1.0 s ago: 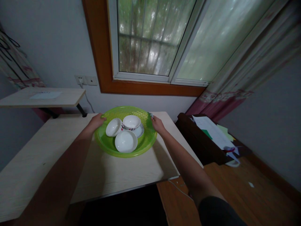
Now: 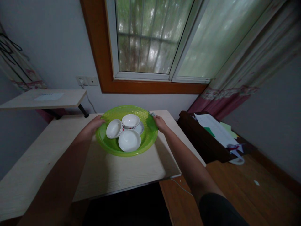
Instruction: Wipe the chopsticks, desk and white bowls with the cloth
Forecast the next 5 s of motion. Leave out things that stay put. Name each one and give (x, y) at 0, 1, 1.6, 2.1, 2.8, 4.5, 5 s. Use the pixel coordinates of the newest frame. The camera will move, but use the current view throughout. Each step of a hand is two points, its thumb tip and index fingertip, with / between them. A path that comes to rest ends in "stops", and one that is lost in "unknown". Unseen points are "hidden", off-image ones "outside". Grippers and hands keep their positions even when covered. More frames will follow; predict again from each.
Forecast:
grey cloth: (152, 119) (159, 131) (159, 132) (162, 122) (149, 127) hidden (142, 144)
left hand: (109, 122)/(111, 118) (107, 123)/(107, 121) (106, 125)/(106, 122) (108, 123)/(107, 120) (106, 123)/(105, 119) stops
right hand: (150, 113)/(148, 118) (159, 124)/(158, 126) (161, 126)/(159, 127) (165, 116)/(163, 121) (141, 138)/(152, 135) unknown

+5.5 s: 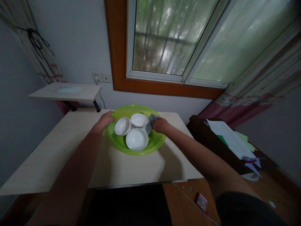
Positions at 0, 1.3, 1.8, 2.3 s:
grey cloth: (153, 120) hidden (156, 131) (152, 144)

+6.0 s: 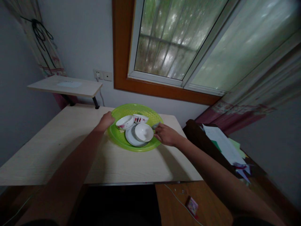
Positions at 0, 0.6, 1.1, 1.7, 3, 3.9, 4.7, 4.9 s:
grey cloth: (156, 127) (156, 125) (156, 132) (157, 128) (154, 119) (155, 119) (153, 138) (154, 126)
right hand: (153, 136)/(157, 138) (156, 130)/(157, 135) (154, 136)/(155, 142) (161, 132)/(157, 137) (154, 129)/(154, 132) (154, 127)/(151, 126) (153, 142)/(157, 146) (155, 135)/(155, 137)

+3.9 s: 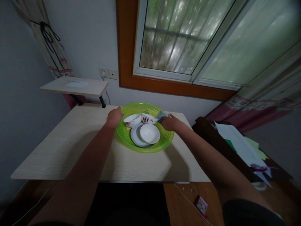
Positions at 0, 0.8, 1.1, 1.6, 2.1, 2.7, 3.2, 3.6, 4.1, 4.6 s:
grey cloth: (162, 117) (161, 137) (162, 124) (162, 127) (162, 122) (158, 114) (161, 123) (161, 118) (161, 114) (163, 117)
right hand: (161, 125)/(158, 125) (161, 141)/(165, 145) (163, 134)/(163, 135) (162, 137)/(161, 139) (162, 129)/(160, 130) (159, 124)/(154, 122) (160, 131)/(160, 131) unknown

